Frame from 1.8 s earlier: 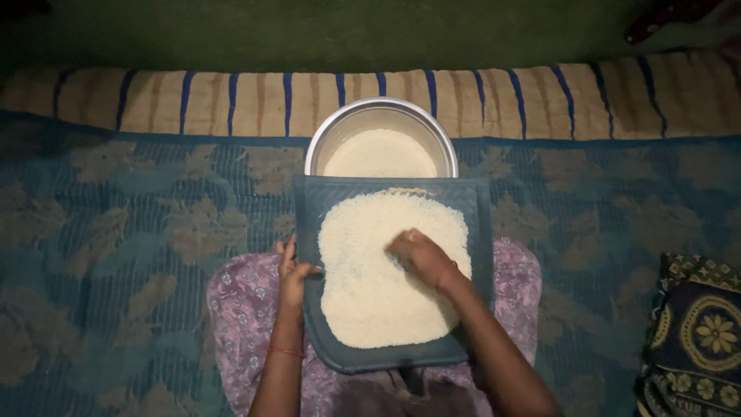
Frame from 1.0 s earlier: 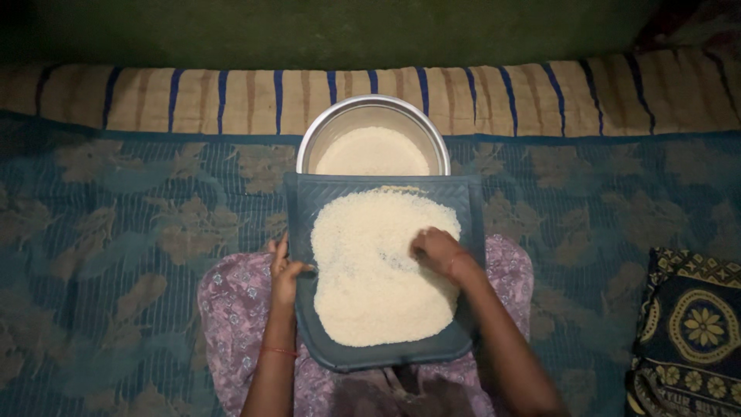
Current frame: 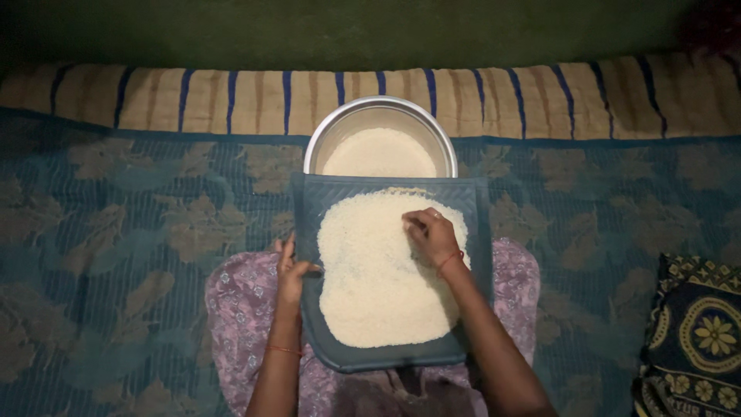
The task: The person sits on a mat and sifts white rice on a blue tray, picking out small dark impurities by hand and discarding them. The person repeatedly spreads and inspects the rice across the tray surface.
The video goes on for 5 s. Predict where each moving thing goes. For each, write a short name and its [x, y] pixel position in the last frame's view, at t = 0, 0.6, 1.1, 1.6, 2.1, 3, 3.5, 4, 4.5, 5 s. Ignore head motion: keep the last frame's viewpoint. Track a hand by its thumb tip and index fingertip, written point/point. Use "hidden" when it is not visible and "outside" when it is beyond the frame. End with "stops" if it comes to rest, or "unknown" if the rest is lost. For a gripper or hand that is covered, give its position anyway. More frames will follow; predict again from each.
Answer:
right hand: [408, 225]/[406, 217] [411, 220]/[411, 215] [434, 217]/[424, 215] [428, 221]/[414, 220] [472, 201]/[462, 210] [466, 217]/[462, 206] [459, 222]/[456, 213] [453, 218]/[452, 215] [479, 236]/[478, 235] [457, 240]/[453, 235]

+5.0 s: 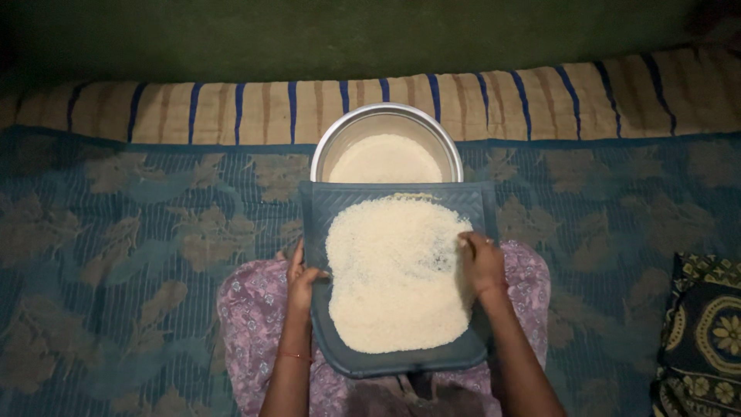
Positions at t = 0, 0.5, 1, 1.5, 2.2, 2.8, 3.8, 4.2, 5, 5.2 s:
right hand: [463, 245]/[460, 239] [462, 254]/[453, 240] [457, 251]/[447, 231] [455, 249]/[452, 229] [457, 252]/[453, 230] [466, 230]/[467, 227] [485, 236]/[485, 233] [457, 250]/[447, 242] [509, 179]/[506, 180] [467, 229]/[464, 222]

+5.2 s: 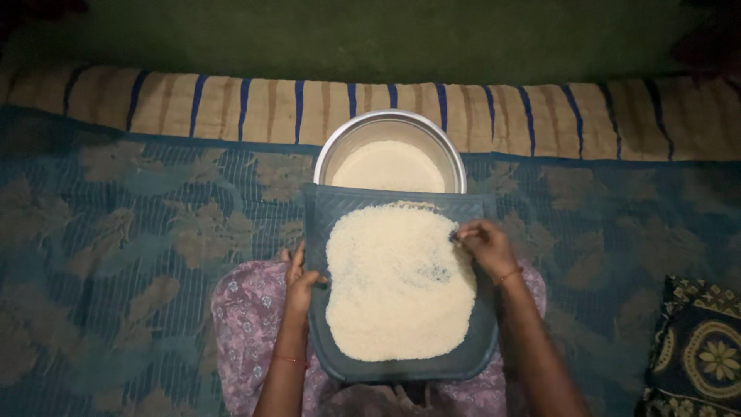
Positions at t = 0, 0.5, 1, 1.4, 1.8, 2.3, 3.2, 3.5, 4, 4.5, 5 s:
right hand: [465, 237]/[462, 230] [442, 255]/[449, 231] [447, 277]/[439, 275] [397, 287]/[387, 286] [447, 242]/[438, 234] [429, 241]/[429, 235] [444, 238]/[431, 240] [437, 243]/[427, 241] [433, 247]/[426, 240] [434, 251]/[424, 234] [442, 253]/[447, 232]

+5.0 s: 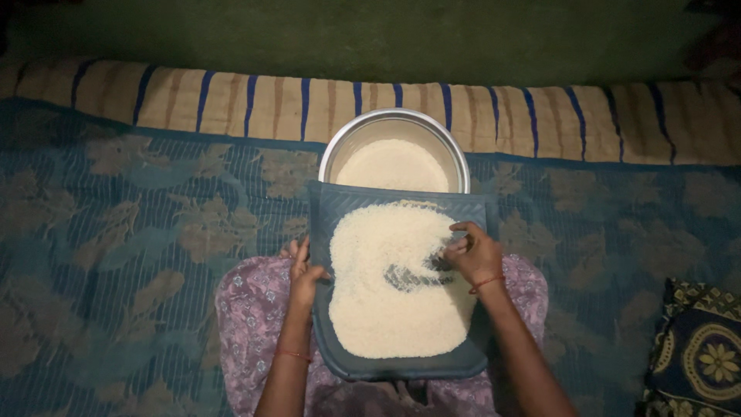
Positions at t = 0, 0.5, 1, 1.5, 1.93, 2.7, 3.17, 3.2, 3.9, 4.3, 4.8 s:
right hand: [447, 252]/[452, 230] [470, 211]/[469, 203] [379, 275]/[379, 266] [358, 245]/[359, 241] [391, 240]/[385, 241] [393, 250]/[379, 250] [395, 255]/[381, 247] [395, 254]/[381, 247] [401, 255]/[386, 249] [402, 252]/[386, 248] [399, 261]/[390, 244]

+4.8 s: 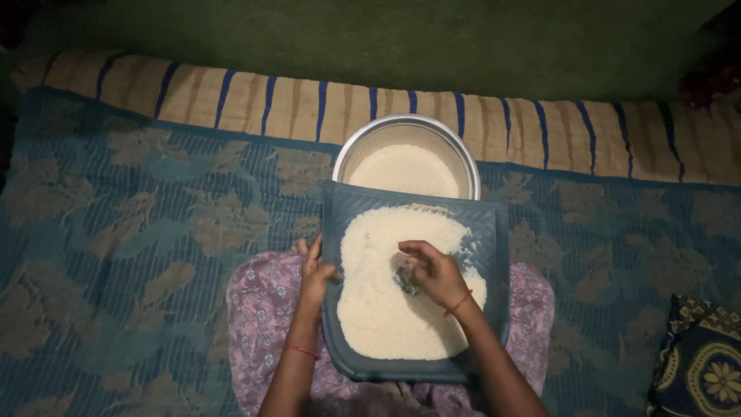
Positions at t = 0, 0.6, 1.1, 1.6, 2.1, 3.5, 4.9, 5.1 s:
right hand: [409, 263]/[401, 245] [488, 196]/[485, 185] [400, 306]/[383, 303] [418, 253]/[408, 233] [395, 320]/[372, 315] [413, 263]/[412, 264] [422, 272]/[417, 261] [429, 270]/[425, 258]

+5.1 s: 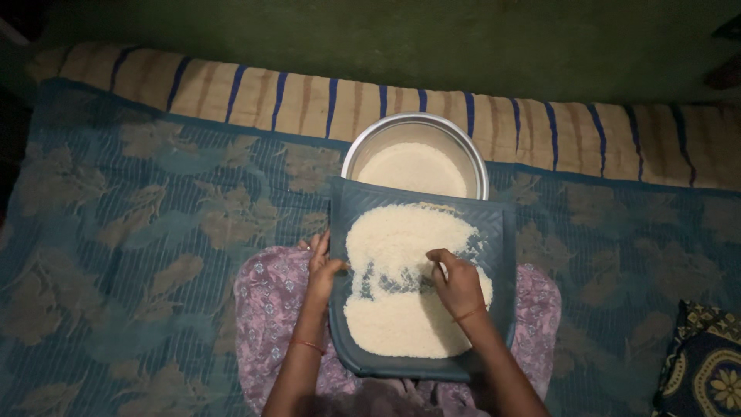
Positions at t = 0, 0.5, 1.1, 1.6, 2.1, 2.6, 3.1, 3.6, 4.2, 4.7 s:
right hand: [436, 268]/[431, 256] [446, 260]/[442, 249] [427, 298]/[418, 296] [422, 261]/[410, 252] [391, 256]/[373, 244] [440, 288]/[423, 283] [475, 266]/[461, 258] [444, 245]/[437, 238] [436, 227]/[436, 226] [458, 241]/[439, 242]

